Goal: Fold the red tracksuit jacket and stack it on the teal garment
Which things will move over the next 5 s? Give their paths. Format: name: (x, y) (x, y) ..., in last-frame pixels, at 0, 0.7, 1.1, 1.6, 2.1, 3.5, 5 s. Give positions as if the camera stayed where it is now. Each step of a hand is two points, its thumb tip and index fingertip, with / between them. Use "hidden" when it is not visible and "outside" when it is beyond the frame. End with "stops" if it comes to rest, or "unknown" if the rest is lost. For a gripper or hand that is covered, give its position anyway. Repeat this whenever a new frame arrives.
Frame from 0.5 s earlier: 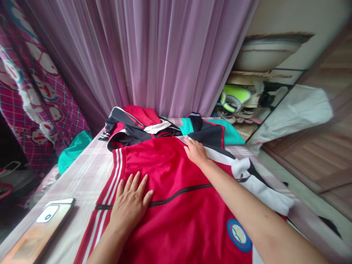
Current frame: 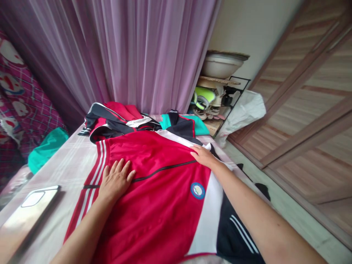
red, navy and white tracksuit jacket: (162, 187) (166, 188) (170, 189) (168, 193) (173, 200) (162, 179) (168, 188)
left hand: (132, 171)/(129, 162) (133, 213)/(132, 197) (136, 227)/(137, 211) (148, 258)/(148, 228) outside/(148, 228) (84, 213)/(79, 212) (100, 215)/(95, 219)
right hand: (193, 152)/(190, 149) (230, 180)/(228, 181) (232, 182)/(233, 181) (252, 213)/(260, 209) (246, 166)/(242, 168) (230, 175)/(225, 175) (192, 160)/(188, 150)

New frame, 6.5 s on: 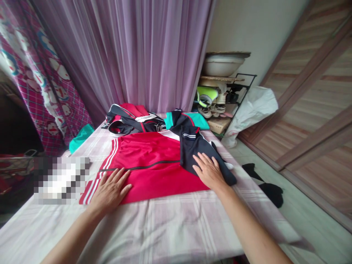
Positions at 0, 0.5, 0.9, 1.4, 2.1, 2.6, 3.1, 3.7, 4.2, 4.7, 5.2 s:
red, navy and white tracksuit jacket: (159, 165) (162, 166) (170, 167) (170, 165) (163, 163) (162, 165) (158, 166) (160, 165) (161, 165) (159, 166) (162, 164)
left hand: (129, 184)/(129, 172) (160, 156)/(161, 150) (185, 139)/(187, 138) (175, 124)/(177, 124) (103, 154)/(109, 153) (102, 177)/(104, 170) (125, 179)/(126, 169) (127, 180)/(126, 169) (128, 180)/(127, 170) (124, 180)/(125, 173) (124, 180)/(125, 173)
right hand: (195, 166)/(192, 157) (201, 170)/(198, 162) (201, 171)/(199, 162) (202, 170)/(199, 162) (219, 172)/(215, 168) (223, 179)/(216, 177) (177, 161)/(174, 153) (192, 169)/(191, 161) (208, 169)/(206, 163) (234, 170)/(230, 166) (231, 172)/(228, 168)

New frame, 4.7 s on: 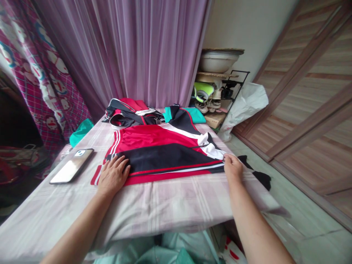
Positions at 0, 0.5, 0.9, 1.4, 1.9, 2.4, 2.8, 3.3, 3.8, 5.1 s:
left hand: (129, 166)/(128, 160) (129, 166)/(129, 161) (130, 167)/(131, 162) (131, 167)/(133, 162) (131, 168)/(134, 161) (141, 147)/(140, 149) (157, 151)/(156, 145) (157, 151)/(156, 145) (153, 146)/(150, 141) (121, 133)/(124, 135)
right hand: (228, 157)/(224, 154) (225, 158)/(222, 156) (226, 158)/(221, 157) (226, 157)/(224, 153) (164, 156)/(164, 150) (184, 138)/(182, 140) (169, 127)/(167, 122) (167, 124)/(167, 122) (171, 136)/(171, 133) (194, 114)/(195, 114)

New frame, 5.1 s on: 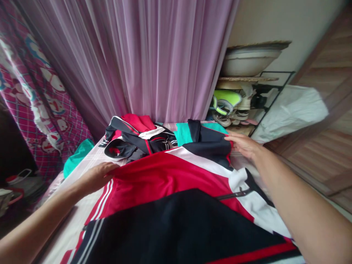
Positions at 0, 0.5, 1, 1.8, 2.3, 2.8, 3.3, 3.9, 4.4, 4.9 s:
red, navy and white tracksuit jacket: (179, 202) (180, 222) (175, 224) (182, 233) (185, 235) (185, 234) (185, 222) (190, 248) (178, 223) (183, 233)
left hand: (115, 173)/(120, 173) (112, 203)/(122, 197) (110, 191)/(114, 186) (186, 204)/(187, 192) (194, 197)/(191, 190) (121, 230)/(119, 210) (132, 209)/(128, 195) outside/(99, 204) (112, 194)/(109, 186) (106, 186)/(105, 179)

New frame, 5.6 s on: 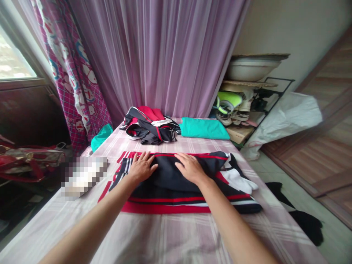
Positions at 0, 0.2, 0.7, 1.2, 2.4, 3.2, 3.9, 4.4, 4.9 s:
left hand: (155, 165)/(154, 157) (158, 168)/(155, 157) (163, 168)/(162, 160) (200, 185)/(203, 187) (163, 167)/(157, 156) (128, 155)/(123, 157) (129, 153)/(125, 157) (125, 160)/(121, 158) (152, 164)/(150, 154)
right hand: (179, 164)/(176, 157) (186, 165)/(188, 157) (222, 154)/(220, 152) (223, 151)/(222, 148) (196, 158)/(197, 153) (206, 157)/(207, 153) stops

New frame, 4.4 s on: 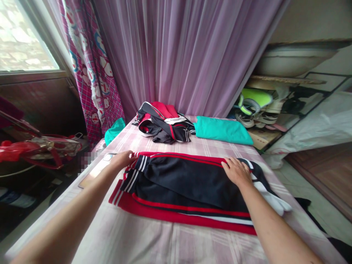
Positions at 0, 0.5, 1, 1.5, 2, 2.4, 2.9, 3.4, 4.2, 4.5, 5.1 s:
red, navy and white tracksuit jacket: (191, 188) (190, 187) (188, 188) (189, 189) (185, 189) (184, 190) (183, 187) (182, 184) (186, 185) (188, 185) (191, 186)
left hand: (136, 157)/(133, 153) (164, 164)/(162, 153) (163, 165)/(160, 154) (162, 163)/(158, 154) (161, 163)/(156, 154) (161, 163)/(157, 154) (161, 163)/(157, 154) (161, 163)/(157, 155) (161, 162)/(158, 153) (162, 162)/(159, 152) (164, 177)/(164, 168)
right hand: (224, 163)/(223, 158) (223, 163)/(223, 158) (236, 158)/(235, 154) (246, 160)/(243, 160) (255, 160)/(251, 159) (238, 156)/(241, 160) (246, 152)/(246, 151) (248, 150)/(245, 147) (212, 174)/(212, 165) (199, 184)/(198, 171) (203, 196)/(200, 186)

